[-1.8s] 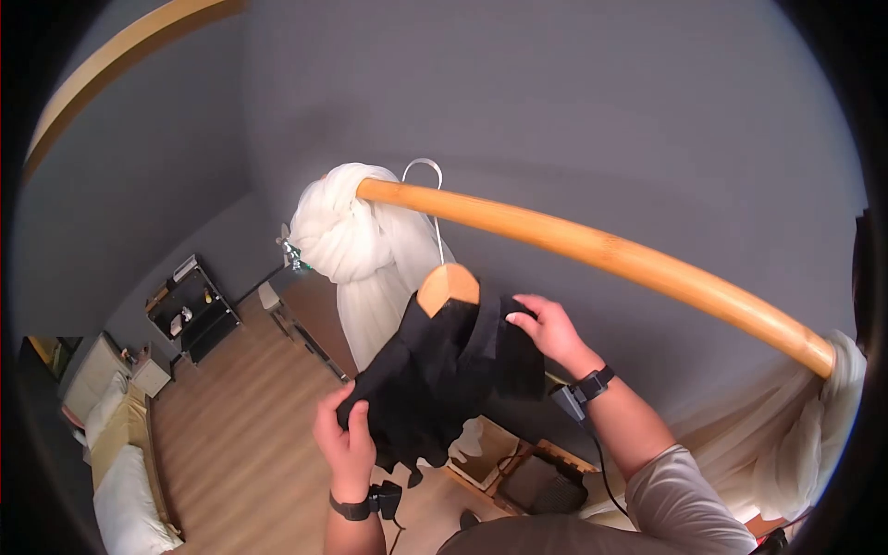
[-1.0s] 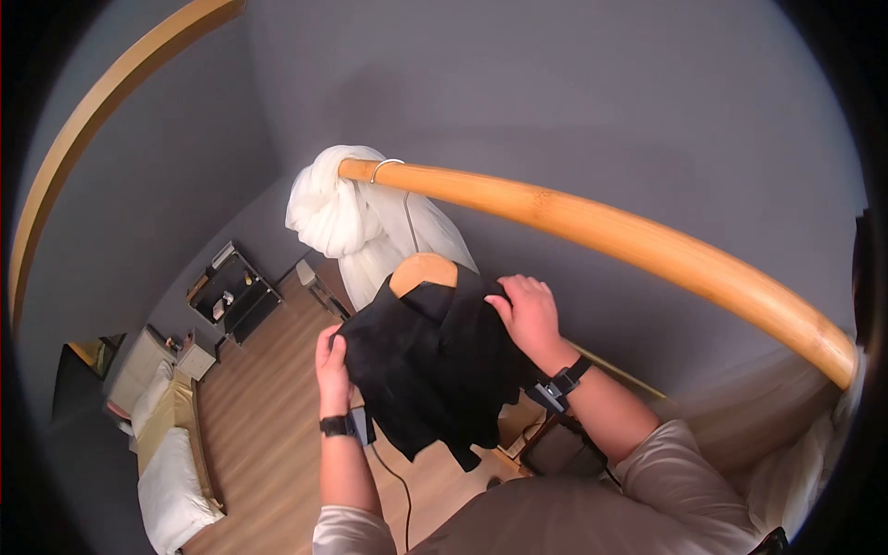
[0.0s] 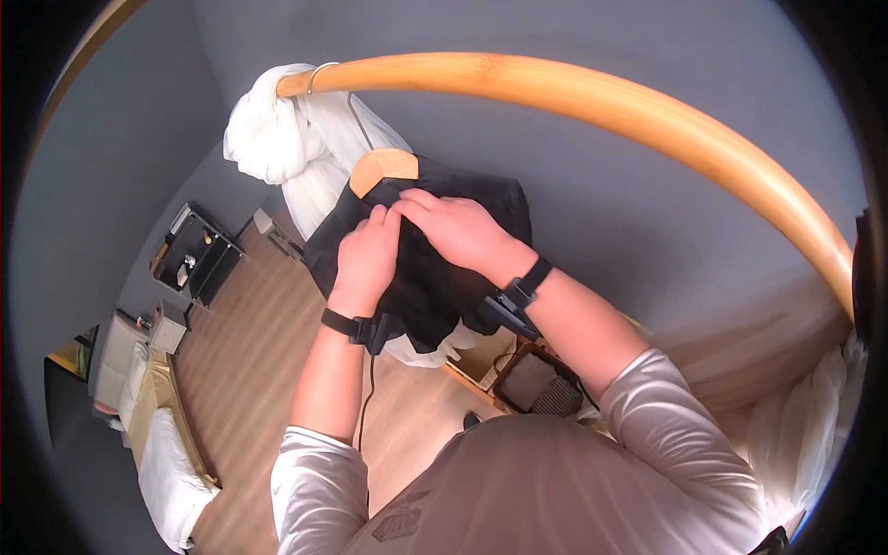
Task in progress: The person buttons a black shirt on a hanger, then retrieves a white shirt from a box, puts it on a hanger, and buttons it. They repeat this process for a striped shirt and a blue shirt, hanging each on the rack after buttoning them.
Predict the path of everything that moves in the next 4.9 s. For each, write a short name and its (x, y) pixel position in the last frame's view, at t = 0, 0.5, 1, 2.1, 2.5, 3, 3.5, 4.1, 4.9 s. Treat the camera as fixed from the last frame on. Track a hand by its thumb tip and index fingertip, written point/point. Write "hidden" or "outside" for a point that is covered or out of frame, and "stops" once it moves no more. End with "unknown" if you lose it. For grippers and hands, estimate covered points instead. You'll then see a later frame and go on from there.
black shirt on a wooden hanger: (419, 261) (409, 271) (415, 259) (398, 264) (397, 262) (387, 260) (378, 255) (375, 255) (365, 274)
left hand: (382, 236)/(393, 214) (406, 284)/(371, 263) (410, 283)/(407, 297) (395, 294)/(386, 290) (406, 284)/(401, 286) (388, 284)/(392, 282) (390, 282)/(389, 274) (384, 276)/(389, 280) (351, 275)/(358, 273)
right hand: (427, 224)/(409, 212) (417, 256)/(417, 247) (429, 307)/(431, 298) (421, 265)/(415, 256) (416, 269)/(411, 265) (409, 275)/(405, 264) (392, 282)/(389, 266) (394, 278)/(392, 262) (397, 266)/(394, 253)

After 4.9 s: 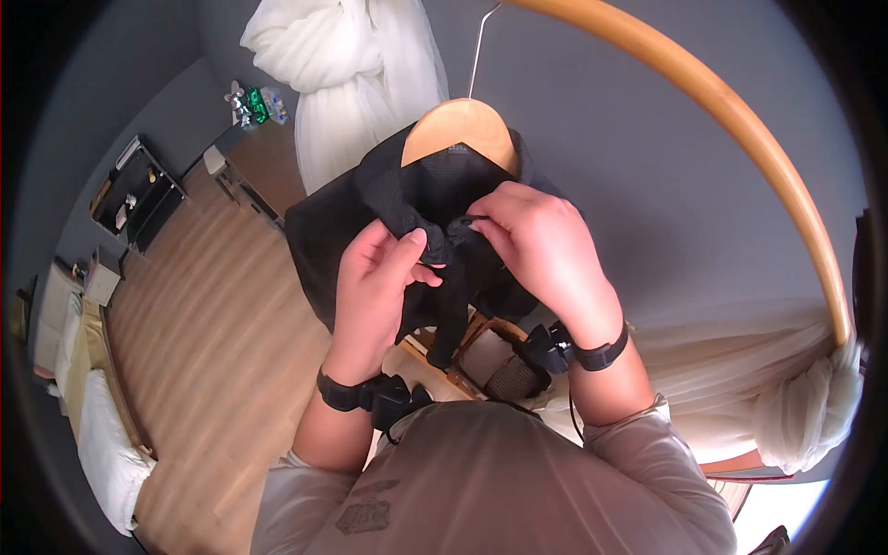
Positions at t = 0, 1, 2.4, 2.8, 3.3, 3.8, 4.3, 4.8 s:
black shirt on a wooden hanger: (437, 233) (436, 240) (452, 224) (449, 218) (459, 221) (468, 215) (474, 214) (487, 211)
left hand: (420, 231)/(426, 230) (448, 235)/(461, 242) (474, 237)/(469, 239) (475, 236)/(464, 234) (476, 243)/(469, 233) (470, 236)/(468, 228) (469, 231)/(468, 234) (477, 228)/(474, 231)
right hand: (485, 230)/(481, 212) (487, 230)/(489, 230) (491, 223)/(487, 221) (488, 238)/(484, 225) (495, 223)/(499, 225) (494, 220)/(498, 220) (498, 233)/(498, 218) (507, 231)/(516, 220)

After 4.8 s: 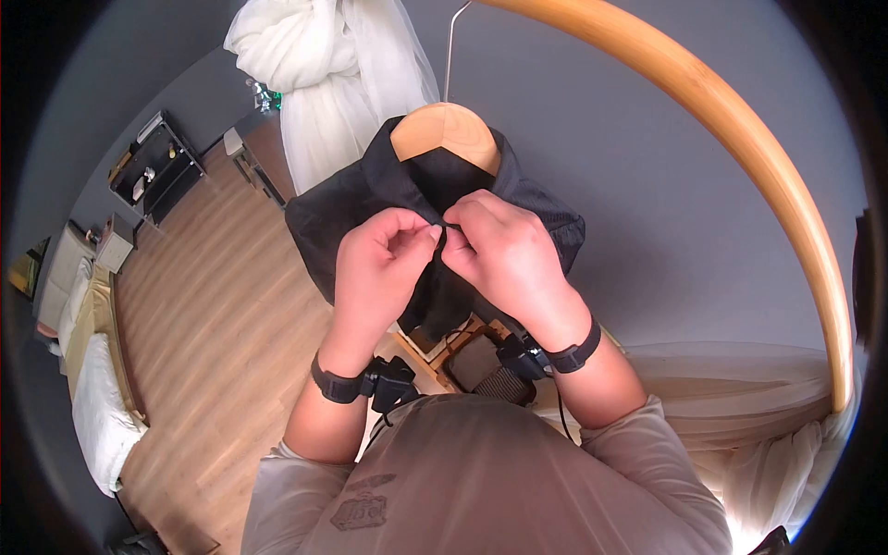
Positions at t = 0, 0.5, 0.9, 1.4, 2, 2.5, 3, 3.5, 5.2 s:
black shirt on a wooden hanger: (433, 215) (422, 216) (448, 234) (459, 218) (406, 222) (399, 212) (411, 211) (411, 211) hidden
left hand: (429, 232)/(427, 235) (446, 241)/(440, 235) (334, 218)/(321, 205) (376, 190)/(362, 166) (328, 197)/(322, 183) (320, 191)/(315, 177) (308, 237)/(272, 210) (324, 463)/(304, 451) outside
right hand: (452, 237)/(460, 226) (464, 230)/(457, 226) (526, 191)/(535, 153) (523, 154)/(530, 129) (506, 138)/(511, 116) (501, 138)/(508, 118) (520, 240)/(562, 204) (548, 447)/(547, 434) (339, 531)/(346, 533)

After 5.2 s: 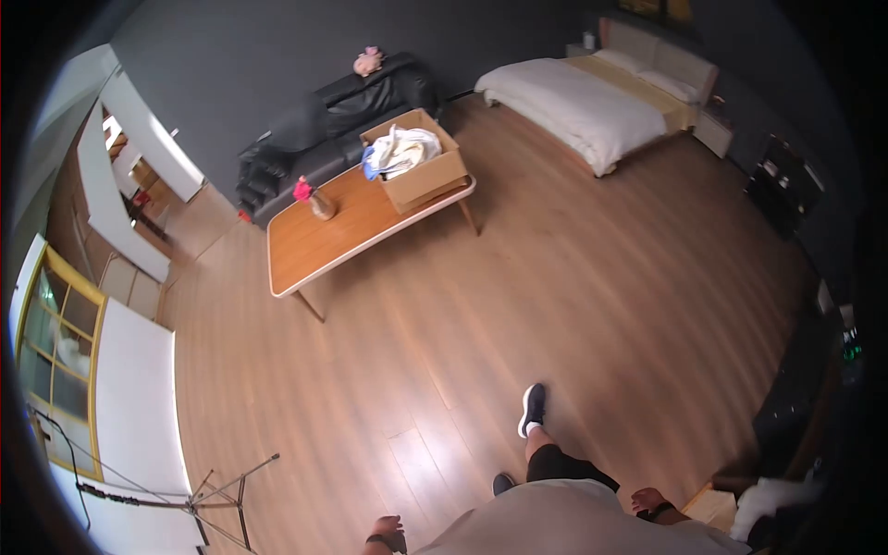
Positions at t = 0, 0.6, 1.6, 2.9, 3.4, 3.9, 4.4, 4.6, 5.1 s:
white shirt: (405, 150) (405, 150) (405, 150) (402, 155) (395, 152) (396, 138) (405, 177) (407, 179) (398, 167)
wooden hanger with metal hook: hidden hidden hidden hidden (431, 125) (424, 100) (419, 95) (412, 109) (441, 124)
left hand: (400, 514)/(400, 515) (391, 436)/(390, 441) (350, 250)/(350, 255) (388, 154)/(392, 152) (366, 151)/(367, 149) (368, 135)/(373, 131) (368, 177)/(360, 192) (370, 183)/(356, 188) (360, 153)/(365, 156)
right hand: (632, 492)/(628, 498) (554, 288)/(555, 291) (452, 156)/(454, 153) (423, 134)/(428, 135) (428, 126)/(434, 127) (429, 97)/(428, 95) (428, 88)/(428, 85) (428, 94)/(428, 93) (454, 116)/(455, 116)

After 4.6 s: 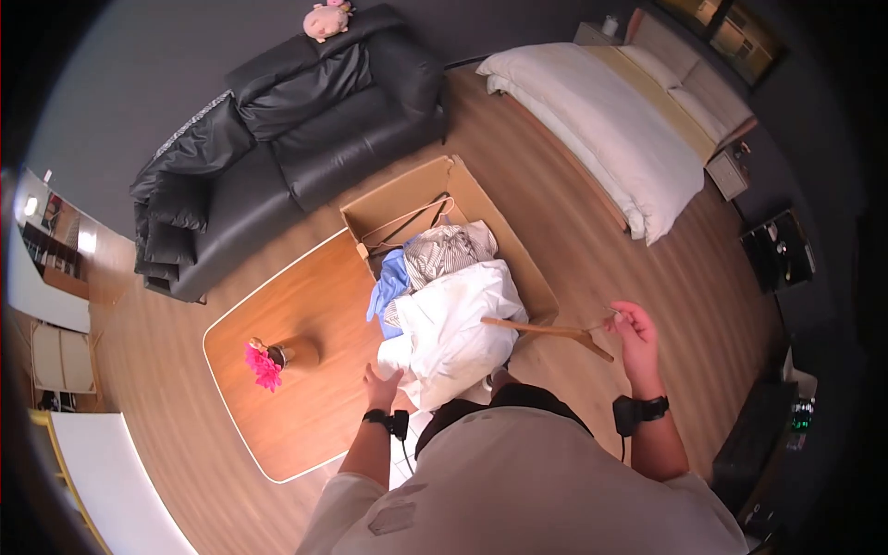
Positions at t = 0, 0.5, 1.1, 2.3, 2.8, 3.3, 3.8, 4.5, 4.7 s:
white shirt: (452, 330) (448, 330) (734, 360) (735, 500) (696, 553) outside outside outside hidden
wooden hanger with metal hook: (566, 333) (634, 422) (680, 501) (752, 532) outside outside outside hidden hidden
left hand: (404, 371)/(368, 363) (388, 337)/(393, 333) (811, 388)/(815, 369) (754, 491)/(757, 491) outside outside outside unknown
right hand: (617, 316)/(612, 304) (664, 423)/(661, 415) (689, 514)/(691, 508) (744, 549)/(747, 546) outside outside outside unknown

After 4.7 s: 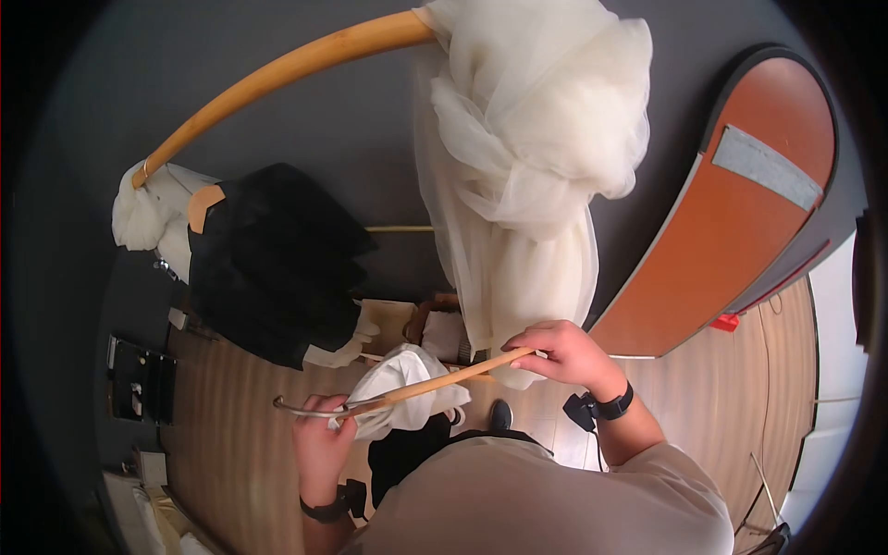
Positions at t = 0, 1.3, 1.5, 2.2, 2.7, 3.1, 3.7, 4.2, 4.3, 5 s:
white shirt: (402, 388) (362, 328) (354, 307) (364, 291) (382, 310) (393, 304) (404, 312) (404, 334) (402, 334) (362, 320)
wooden hanger with metal hook: (402, 393) (377, 315) (375, 305) (348, 274) (355, 293) (362, 285) (365, 287) (363, 329) (361, 329) (333, 306)
left hand: (348, 418)/(344, 399) (291, 308)/(292, 295) (290, 275)/(291, 261) (309, 252)/(319, 238) (318, 273)/(322, 244) (340, 294)/(332, 252) (352, 311)/(337, 293) (364, 346)/(346, 314) (361, 347)/(342, 317) (332, 323)/(309, 309)
right hand: (514, 367)/(509, 351) (500, 335)/(501, 324) (498, 325)/(498, 312) (454, 313)/(455, 301) (448, 312)/(443, 303) (460, 301)/(455, 288) (477, 294)/(465, 286) (459, 321)/(452, 309) (459, 316)/(450, 301) (440, 323)/(416, 297)

